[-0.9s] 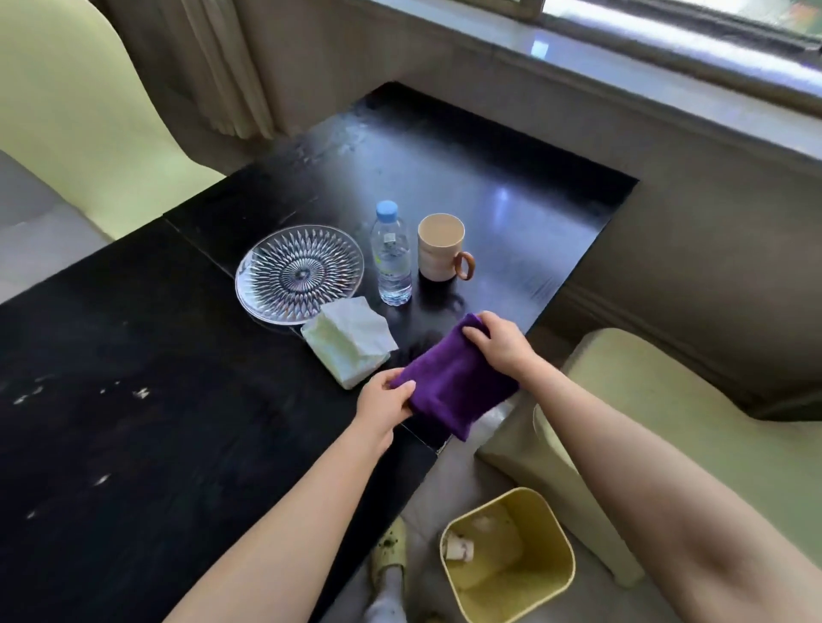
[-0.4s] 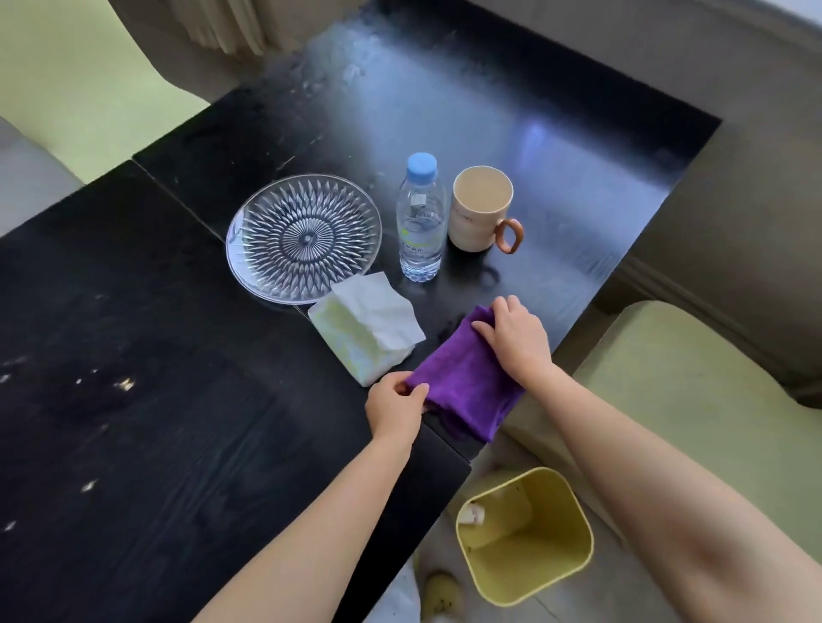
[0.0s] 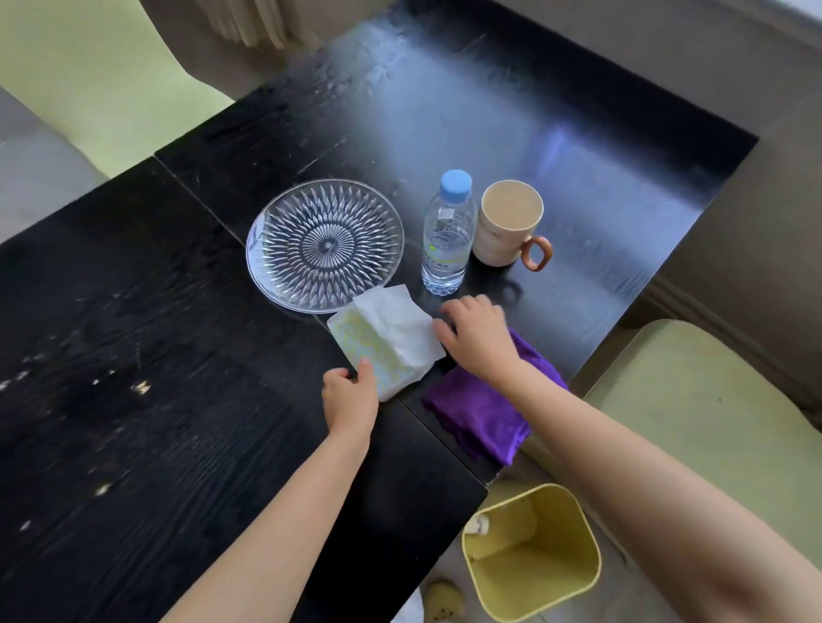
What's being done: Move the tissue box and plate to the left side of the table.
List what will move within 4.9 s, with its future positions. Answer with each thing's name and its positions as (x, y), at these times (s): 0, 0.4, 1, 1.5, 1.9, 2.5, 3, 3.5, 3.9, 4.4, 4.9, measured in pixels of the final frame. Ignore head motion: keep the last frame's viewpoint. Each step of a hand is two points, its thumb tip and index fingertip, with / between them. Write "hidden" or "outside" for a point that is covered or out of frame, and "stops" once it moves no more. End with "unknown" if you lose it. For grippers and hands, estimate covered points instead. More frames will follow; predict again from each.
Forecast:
soft tissue pack: (384, 340) (357, 347) (236, 382) (99, 579) outside outside outside outside outside stops
clear patterned plate: (326, 245) (326, 245) (319, 249) (216, 359) (92, 527) (23, 608) (12, 581) (40, 572) (11, 556) stops
left hand: (362, 356)/(356, 373) (357, 361)/(348, 359) (240, 396)/(233, 389) (110, 582)/(84, 574) outside outside outside outside outside outside/(29, 596) (384, 361)/(378, 343)
right hand: (440, 319)/(448, 317) (377, 319)/(398, 335) (370, 289)/(365, 275) (299, 384)/(286, 386) (196, 543)/(172, 557) outside outside/(76, 622) outside/(125, 612) outside (188, 557)/(213, 543) (520, 310)/(531, 313)

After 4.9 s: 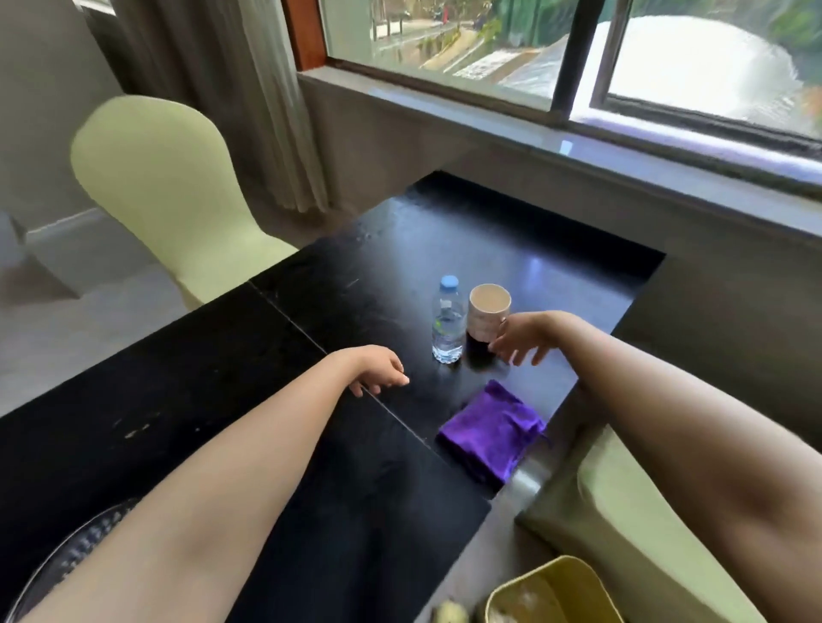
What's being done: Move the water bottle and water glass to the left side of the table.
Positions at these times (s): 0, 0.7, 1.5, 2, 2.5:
water bottle with blue cap: (448, 321) (446, 322) (370, 332) (112, 438) outside
beige mug with brown handle: (488, 312) (484, 315) (423, 297) (237, 365) outside
left hand: (408, 380)/(403, 376) (462, 326)/(443, 295) (386, 332)/(357, 308) (116, 443)/(73, 413) outside
right hand: (491, 350)/(501, 356) (504, 326)/(517, 333) (464, 301)/(464, 305) (248, 364)/(248, 371) outside

